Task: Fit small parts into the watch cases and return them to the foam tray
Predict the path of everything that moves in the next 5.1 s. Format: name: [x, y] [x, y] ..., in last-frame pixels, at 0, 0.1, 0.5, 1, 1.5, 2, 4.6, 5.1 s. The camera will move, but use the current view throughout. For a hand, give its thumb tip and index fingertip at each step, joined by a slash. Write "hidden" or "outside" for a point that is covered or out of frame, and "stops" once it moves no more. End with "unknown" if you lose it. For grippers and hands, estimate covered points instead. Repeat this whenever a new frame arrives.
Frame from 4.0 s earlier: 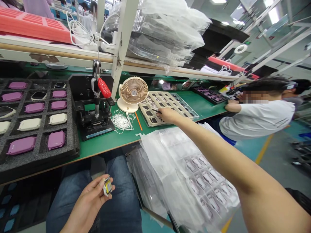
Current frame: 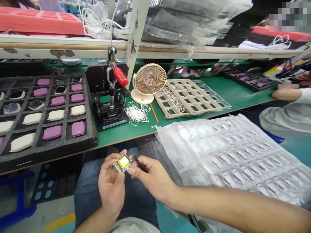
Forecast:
white watch case with yellow battery: [122, 163] [123, 164] [125, 166] [130, 171] [139, 172] [153, 196] outside [150, 194]
black tweezers: [139, 164] [138, 168] [140, 166] [143, 174] hidden [235, 224] outside [174, 179]
white watch back cover: hidden hidden hidden hidden hidden hidden outside [154, 178]
left hand: [121, 171]/[116, 163] [121, 172]/[116, 162] [121, 171]/[118, 159] [125, 176]/[123, 163] [138, 170]/[137, 159] [157, 197]/[153, 184] outside/[203, 230] [151, 195]/[155, 182]
right hand: [127, 167]/[135, 175] [128, 168]/[134, 173] [129, 173]/[135, 170] [133, 178]/[138, 177] outside [233, 225]/[234, 225] outside [161, 181]/[157, 175]

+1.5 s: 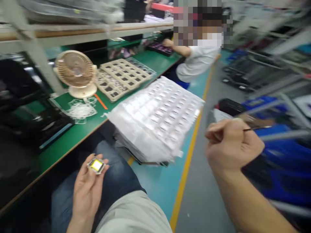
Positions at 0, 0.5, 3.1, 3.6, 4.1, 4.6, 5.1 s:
white watch case with yellow battery: [96, 166] [118, 174] [152, 184] [104, 180] [88, 170] [83, 171] [81, 172]
black tweezers: [253, 129] [179, 149] [238, 157] [123, 152] [115, 149] [103, 171] [97, 179]
white watch back cover: hidden hidden [214, 152] [108, 162] [99, 154] [86, 168] [83, 169]
left hand: [93, 166]/[93, 155] [120, 174]/[116, 165] [157, 186]/[154, 172] [102, 181]/[109, 165] [88, 175]/[88, 157] [84, 176]/[83, 161] [82, 177]/[80, 162]
right hand: [230, 120]/[212, 132] [178, 151]/[179, 150] [215, 153]/[215, 154] [113, 161]/[112, 157] [101, 161]/[100, 154] [91, 174]/[85, 172] [94, 172]/[80, 172]

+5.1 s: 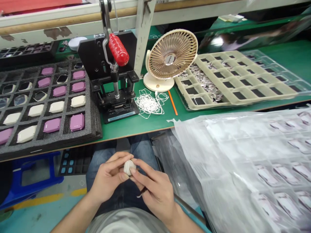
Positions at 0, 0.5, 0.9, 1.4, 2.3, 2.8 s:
white watch case with yellow battery: [128, 168] [127, 164] [129, 169] [129, 173] [129, 121] [126, 121]
black tweezers: [142, 192] [140, 173] [141, 175] [137, 178] [158, 84] [138, 48]
white watch back cover: [130, 167] [127, 164] [129, 168] [129, 173] [129, 121] [126, 121]
red-handled press lever: [118, 50] [118, 50] [118, 50] [118, 50] [118, 50] [118, 12]
left hand: [128, 175]/[130, 158] [122, 162]/[122, 152] [124, 169]/[126, 162] [126, 171]/[129, 168] [125, 124]/[131, 121] [120, 123]/[128, 118]
right hand: [137, 177]/[130, 171] [129, 170]/[129, 167] [131, 175]/[132, 176] [131, 166]/[128, 180] [132, 81]/[137, 52] [113, 12]/outside

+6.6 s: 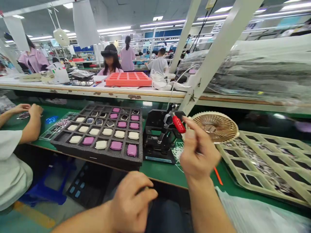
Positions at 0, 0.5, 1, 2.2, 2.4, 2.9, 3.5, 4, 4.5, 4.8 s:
white watch case with yellow battery: [90, 120] [87, 117] [83, 113] [141, 192] [142, 195] [145, 192] [145, 192] [149, 202] [157, 207] [164, 221]
black tweezers: [198, 148] [190, 192] [180, 196] [169, 227] [167, 227] [179, 216] [178, 214] [212, 175] [256, 186] [291, 195]
left hand: [142, 194]/[157, 191] [96, 119]/[93, 116] [83, 111]/[87, 109] [145, 192]/[145, 185] [148, 191]/[147, 185] [145, 187]/[149, 185] [146, 187]/[149, 185] [151, 196]/[152, 193] [160, 205]/[160, 198] [163, 211]/[168, 211]
right hand: [187, 133]/[183, 123] [207, 183]/[179, 181] [177, 194]/[173, 186] [150, 209]/[147, 199] [150, 208]/[147, 198] [167, 208]/[169, 201] [164, 205]/[165, 200] [200, 160]/[199, 160] unknown

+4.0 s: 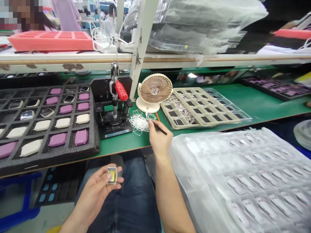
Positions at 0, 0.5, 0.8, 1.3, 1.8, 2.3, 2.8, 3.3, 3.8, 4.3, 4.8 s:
white watch case with yellow battery: [112, 175] [120, 175] [127, 182] [115, 189] [123, 181] [126, 171] [125, 170] [127, 172] [137, 185] [163, 216] outside
black tweezers: [159, 128] [183, 125] [199, 122] [184, 106] [196, 119] [146, 177] [132, 195] [138, 179] [150, 191] outside outside
left hand: [113, 170]/[116, 164] [122, 172]/[124, 164] [125, 176]/[131, 171] [112, 185]/[116, 176] [120, 176]/[123, 169] [122, 165]/[123, 161] [127, 170]/[121, 161] [127, 176]/[125, 165] [134, 187]/[134, 173] [165, 208]/[165, 201] [198, 219]/[200, 226]

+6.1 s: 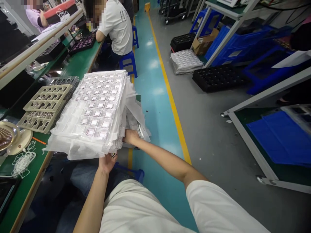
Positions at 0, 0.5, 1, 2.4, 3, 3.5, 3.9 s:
white watch case with yellow battery: [113, 155] [109, 165] [67, 207] [30, 222] [30, 220] [36, 219] [36, 213]
black tweezers: [136, 133] [143, 131] [81, 183] [40, 214] [42, 220] [50, 211] [47, 198]
white watch back cover: hidden [140, 135] [74, 188] [32, 217] [30, 218] [36, 218] [36, 212]
stack of clear trays with white sheets: [93, 109] [104, 113] stops
left hand: [108, 145]/[111, 146] [107, 156]/[110, 156] [64, 206]/[72, 193] [32, 224]/[33, 214] [26, 224]/[29, 214] [26, 224]/[31, 217] [36, 215]/[29, 209]

